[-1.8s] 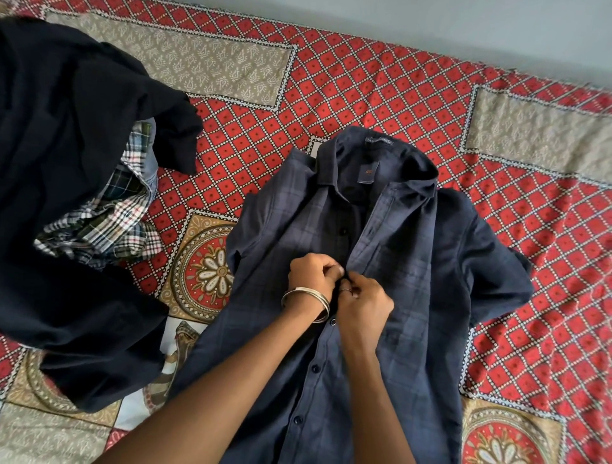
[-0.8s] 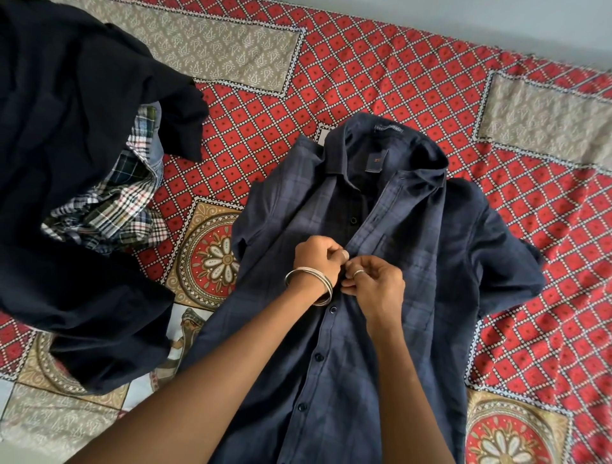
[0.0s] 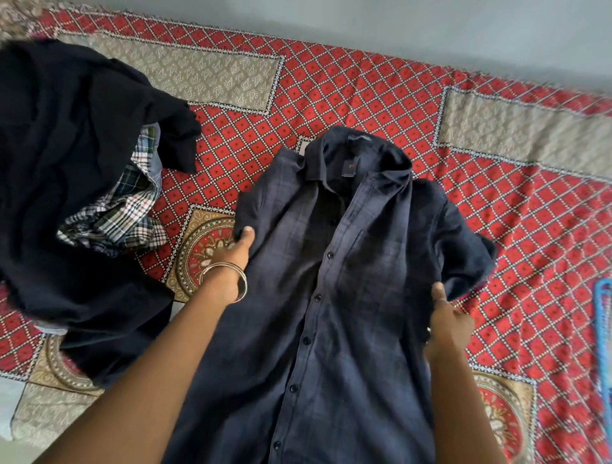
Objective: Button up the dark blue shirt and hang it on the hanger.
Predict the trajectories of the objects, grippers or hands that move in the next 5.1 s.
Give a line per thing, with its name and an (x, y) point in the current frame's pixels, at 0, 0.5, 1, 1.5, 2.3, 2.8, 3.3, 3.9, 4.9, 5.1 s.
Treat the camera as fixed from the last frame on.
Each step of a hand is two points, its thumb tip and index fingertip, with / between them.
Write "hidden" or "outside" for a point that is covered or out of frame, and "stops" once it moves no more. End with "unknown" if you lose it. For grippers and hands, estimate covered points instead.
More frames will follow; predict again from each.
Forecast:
dark blue checked shirt: (325, 306) (325, 301) (312, 324) (318, 349) (325, 340) (325, 340) (325, 340) (325, 340) (313, 338) (313, 332)
blue plastic hanger: (603, 335) (603, 335) (603, 335) (603, 335) (603, 335) outside outside (534, 327) (348, 162) (349, 173)
left hand: (247, 228)/(232, 247) (261, 216)/(220, 181) (250, 321)/(212, 285) (214, 391)/(195, 380) (304, 358)/(307, 343) (564, 409)/(557, 400) (598, 409)/(583, 375) (491, 309)/(508, 304) (285, 201)/(278, 208) (278, 194)/(267, 211)
right hand: (435, 279)/(433, 305) (439, 263)/(431, 262) (387, 362)/(408, 367) outside (362, 388)/(364, 369) outside outside (592, 356)/(588, 353) (382, 145)/(383, 145) (383, 152)/(381, 152)

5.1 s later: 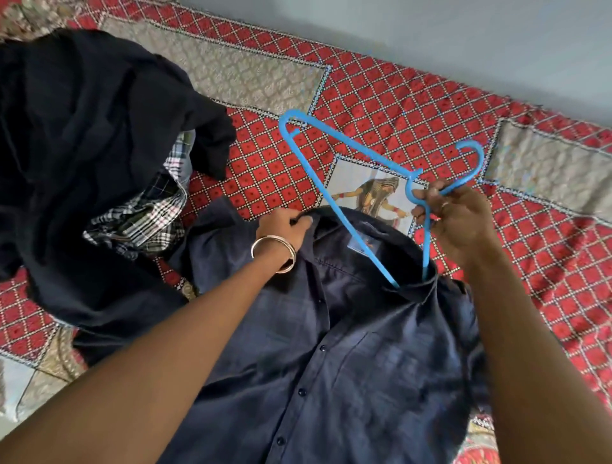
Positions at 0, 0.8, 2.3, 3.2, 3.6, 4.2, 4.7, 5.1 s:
dark blue checked shirt: (325, 364) (329, 370) (330, 360) (328, 365) (328, 370) (331, 373) stops
blue plastic hanger: (387, 206) (393, 250) (385, 224) (395, 270) stops
left hand: (309, 216)/(295, 234) (303, 213)/(295, 215) (349, 205)/(338, 188) (266, 343)/(263, 302) (280, 390)/(321, 348) (327, 322)/(330, 316) (339, 335)/(336, 328) (342, 326)/(336, 329)
right hand: (429, 191)/(429, 192) (435, 234)/(434, 236) (401, 195)/(409, 177) (363, 371)/(370, 381) (363, 391)/(375, 401) (342, 336)/(356, 339) (350, 343)/(351, 337) (348, 339)/(347, 333)

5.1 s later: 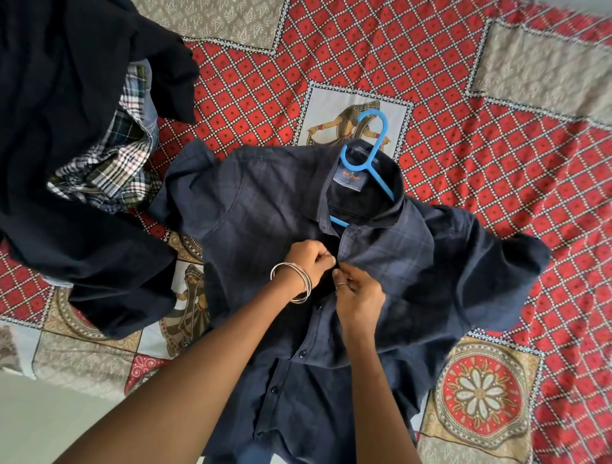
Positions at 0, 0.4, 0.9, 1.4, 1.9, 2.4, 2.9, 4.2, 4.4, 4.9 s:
left hand: (331, 258)/(325, 263) (330, 248)/(325, 261) (334, 250)/(330, 250) (328, 239)/(318, 228) (337, 198)/(338, 197) (369, 199)/(364, 193) (366, 201)/(364, 191) (358, 200)/(369, 174) (351, 193)/(360, 176) (368, 200)/(365, 196)
right hand: (338, 270)/(337, 265) (337, 266)/(335, 266) (339, 265)/(335, 265) (355, 249)/(349, 252) (370, 233)/(372, 227) (373, 216)/(367, 212) (366, 210)/(370, 207) (379, 204)/(385, 195) (361, 213)/(366, 213) (362, 208)/(362, 210)

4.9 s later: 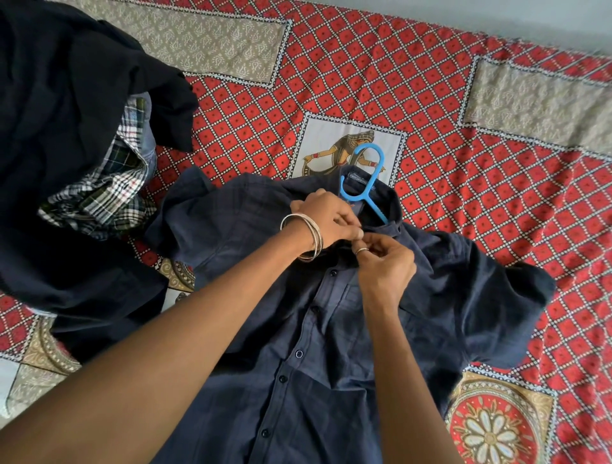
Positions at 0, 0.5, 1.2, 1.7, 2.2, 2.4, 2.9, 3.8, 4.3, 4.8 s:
dark blue checked shirt: (320, 335) (322, 335) (321, 336) (323, 334) (319, 327) (315, 324) (310, 304) (300, 348) hidden hidden
blue plastic hanger: (360, 199) (360, 199) (360, 199) (360, 199) (359, 199) (355, 198) (367, 167) (394, 169) hidden hidden
left hand: (363, 228)/(360, 224) (347, 223)/(354, 222) (340, 230)/(350, 223) (357, 230)/(354, 213) (284, 216)/(276, 174) (251, 199)/(250, 174) (271, 160)/(266, 132) (361, 151)/(350, 135) unknown
right hand: (357, 235)/(357, 238) (351, 237)/(353, 243) (340, 239)/(348, 244) (362, 237)/(363, 245) (362, 202)/(378, 192) (354, 196)/(369, 195) (371, 167)/(377, 163) (403, 181)/(435, 130) unknown

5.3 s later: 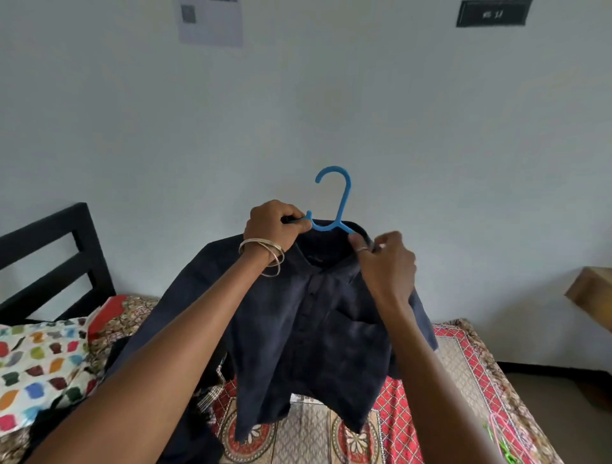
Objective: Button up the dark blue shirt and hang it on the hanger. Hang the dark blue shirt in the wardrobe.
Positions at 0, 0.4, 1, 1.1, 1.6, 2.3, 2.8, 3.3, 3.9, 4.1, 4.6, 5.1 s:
dark blue checked shirt: (306, 325) (290, 314) (334, 316) (341, 318) (451, 388) hidden hidden hidden hidden hidden hidden hidden
blue plastic hanger: (330, 228) (327, 212) (373, 210) (386, 224) (584, 282) hidden hidden hidden hidden hidden hidden hidden
left hand: (311, 221)/(305, 219) (313, 204)/(307, 205) (257, 222)/(271, 197) (264, 217)/(278, 196) (488, 265)/(498, 232) unknown
right hand: (363, 232)/(379, 245) (335, 204)/(354, 202) (392, 190)/(389, 184) (409, 204)/(403, 197) outside unknown

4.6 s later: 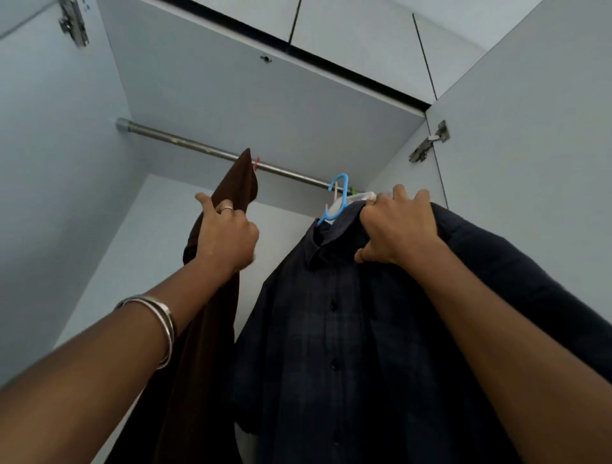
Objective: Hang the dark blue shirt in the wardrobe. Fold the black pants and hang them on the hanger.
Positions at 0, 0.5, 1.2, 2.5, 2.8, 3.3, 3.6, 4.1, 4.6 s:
dark blue checked shirt: (344, 349) (297, 295) (292, 281) outside outside hidden hidden hidden hidden
blue plastic hanger: (335, 214) (288, 192) (284, 192) (334, 172) (334, 172) hidden hidden hidden hidden
brown shirt on a red hanger: (208, 297) (213, 266) (218, 253) (264, 317) (264, 317) hidden hidden hidden hidden
left hand: (242, 238)/(233, 241) (237, 203)/(232, 172) (232, 174)/(237, 167) outside/(262, 399) unknown
right hand: (353, 259)/(371, 219) (314, 221)/(323, 196) (302, 212)/(310, 202) outside unknown

